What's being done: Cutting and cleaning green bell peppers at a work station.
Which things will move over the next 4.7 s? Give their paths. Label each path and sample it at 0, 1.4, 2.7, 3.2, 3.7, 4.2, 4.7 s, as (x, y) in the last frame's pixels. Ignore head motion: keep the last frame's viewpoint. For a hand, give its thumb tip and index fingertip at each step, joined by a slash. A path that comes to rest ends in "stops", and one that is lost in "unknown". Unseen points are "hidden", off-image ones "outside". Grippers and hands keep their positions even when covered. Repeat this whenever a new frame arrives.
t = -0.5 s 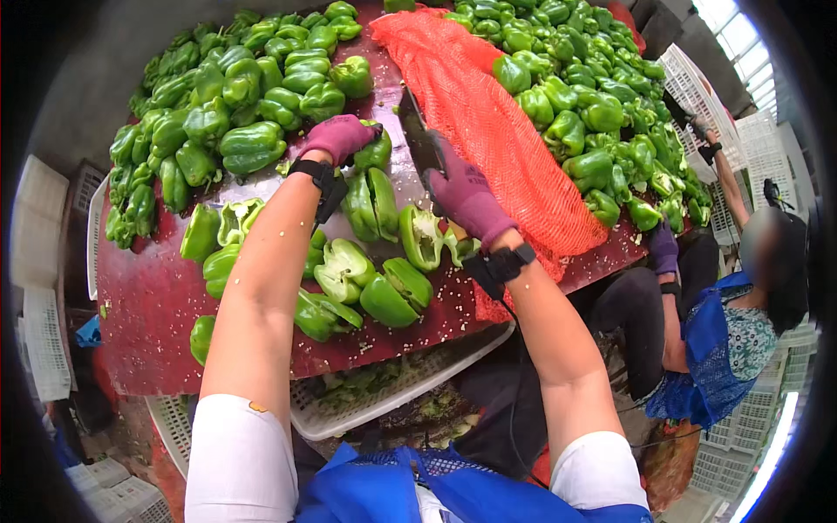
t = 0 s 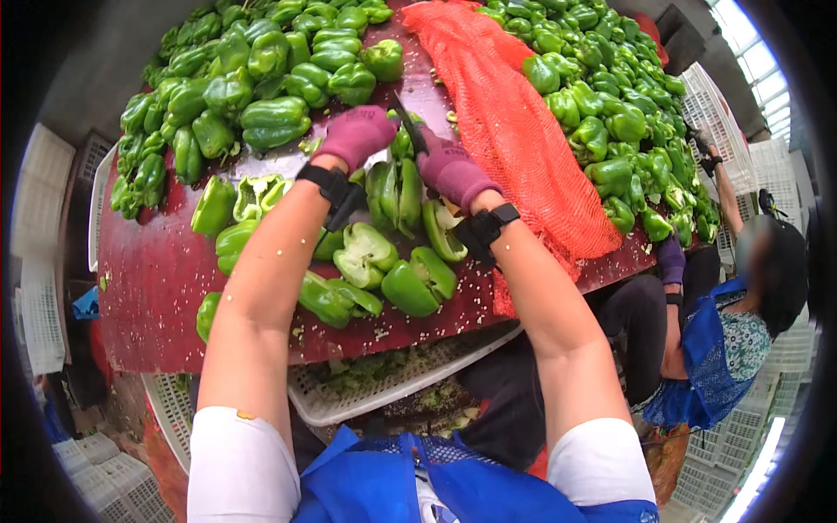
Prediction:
cleaver with wooden handle: (411, 129) (289, 141) (342, 109) (364, 81) (360, 119) (247, 144) (374, 2)
dark green bell pepper: (352, 82) (352, 82) hidden (360, 86) (356, 110) (351, 119) (351, 119)
small green bell pepper: hidden hidden (252, 131) (245, 150) (244, 153) (252, 154) (239, 158)
left hand: (392, 119)/(374, 127) (233, 132)/(228, 123) (235, 142)/(227, 124) (223, 163)/(219, 151) (225, 176)/(219, 152) (222, 181)/(218, 156) (220, 188)/(222, 167)
right hand: (420, 155)/(419, 127) (328, 186)/(324, 134) (367, 159)/(372, 107) (366, 101)/(366, 77) (378, 141)/(371, 115) (273, 181)/(263, 141) (384, 33)/outside

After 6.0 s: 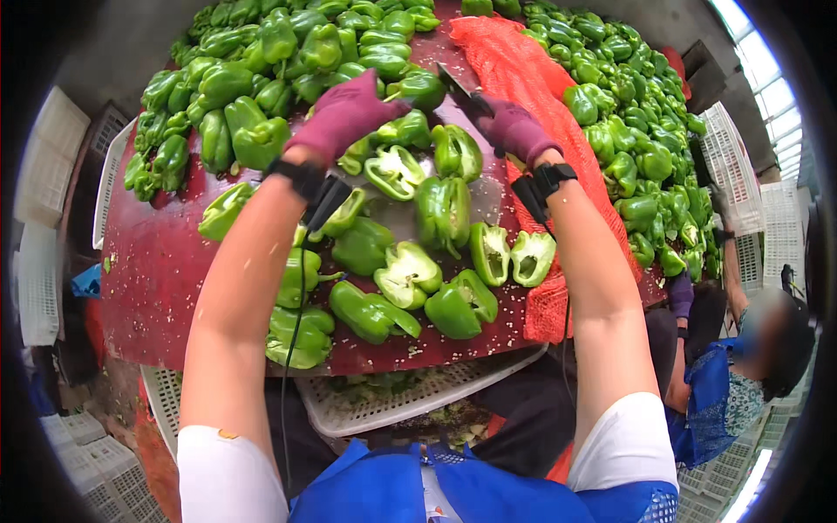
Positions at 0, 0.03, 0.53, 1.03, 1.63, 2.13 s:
cleaver with wooden handle: (462, 95) (463, 101) (536, 135) (453, 216) (390, 361) (432, 366)
green bell pepper with stem: (420, 90) (420, 90) (449, 147) (534, 382) (387, 516) outside
left hand: (400, 107)/(368, 70) (412, 106)/(382, 68) (443, 98)/(424, 66) (400, 301)/(407, 176) (378, 453)/(336, 373) (388, 461)/(347, 388)
right hand: (489, 119)/(482, 107) (489, 123)/(483, 110) (543, 165)/(545, 145) (470, 258)/(455, 228) (412, 421)/(424, 393) (444, 429)/(459, 405)

